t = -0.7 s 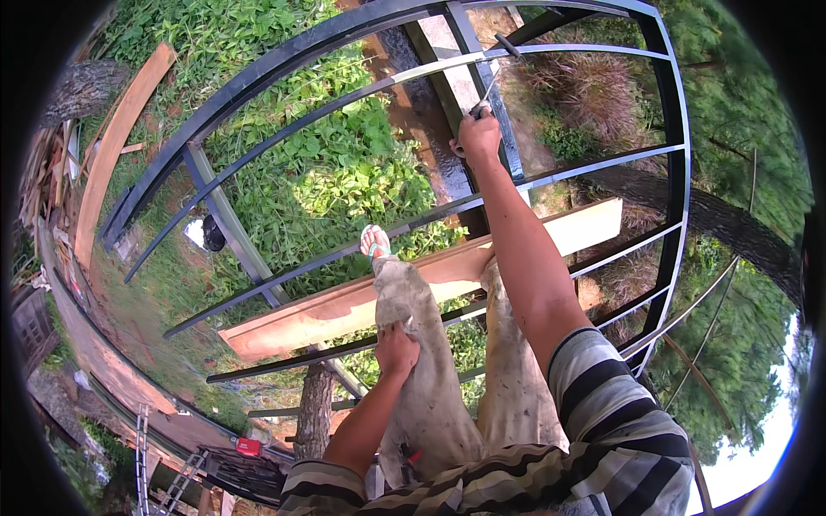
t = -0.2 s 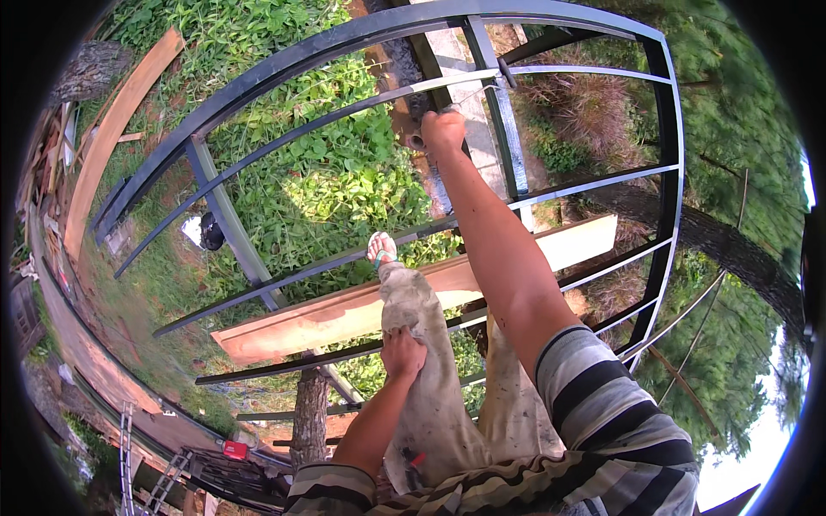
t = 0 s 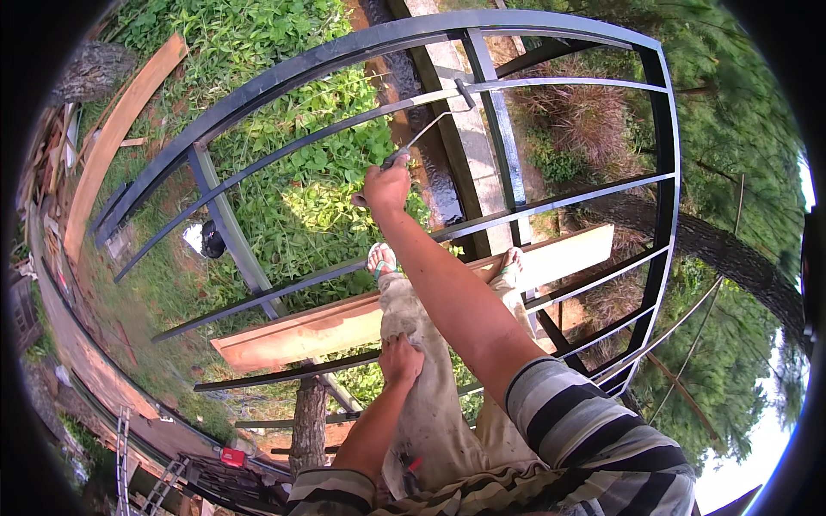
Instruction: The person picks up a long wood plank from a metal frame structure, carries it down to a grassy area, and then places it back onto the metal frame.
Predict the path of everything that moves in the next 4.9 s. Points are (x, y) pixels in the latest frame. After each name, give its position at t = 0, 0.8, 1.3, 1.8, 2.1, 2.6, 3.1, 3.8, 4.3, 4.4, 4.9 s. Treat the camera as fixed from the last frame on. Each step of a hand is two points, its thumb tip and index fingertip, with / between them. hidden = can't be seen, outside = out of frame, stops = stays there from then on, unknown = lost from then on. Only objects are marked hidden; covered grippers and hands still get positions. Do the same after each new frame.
small paint roller with gray handle: (425, 130) (417, 125) (404, 130) (378, 136) (332, 178) (353, 178) (444, 183) (445, 180) (504, 158) (503, 155) (532, 157)
left hand: (413, 346)/(406, 340) (408, 346)/(401, 340) (409, 345)/(401, 340) (410, 344)/(401, 338) (409, 339)/(401, 328) (408, 343)/(400, 333) (408, 348)/(399, 341) (396, 346)/(387, 340) (405, 346)/(394, 339) (405, 345)/(395, 340) (410, 346)/(401, 340)
right hand: (382, 160)/(410, 153) (366, 157)/(394, 150) (348, 160)/(378, 156) (327, 173)/(357, 171) (294, 231)/(324, 218) (323, 237)/(350, 213) (442, 251)/(451, 232) (440, 205)/(431, 202) (489, 185)/(484, 187) (493, 182)/(486, 183) (525, 173)/(518, 175)

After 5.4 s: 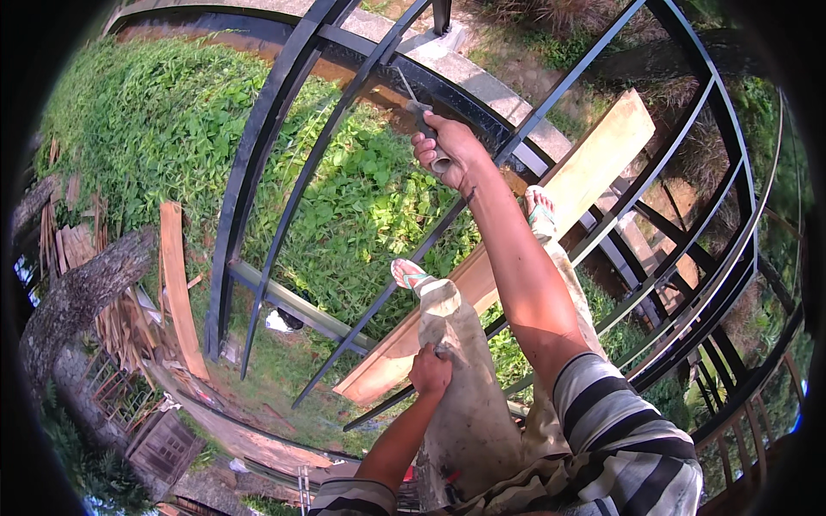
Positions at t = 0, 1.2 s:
right hand: (427, 115)/(418, 119) (456, 160)/(453, 132)

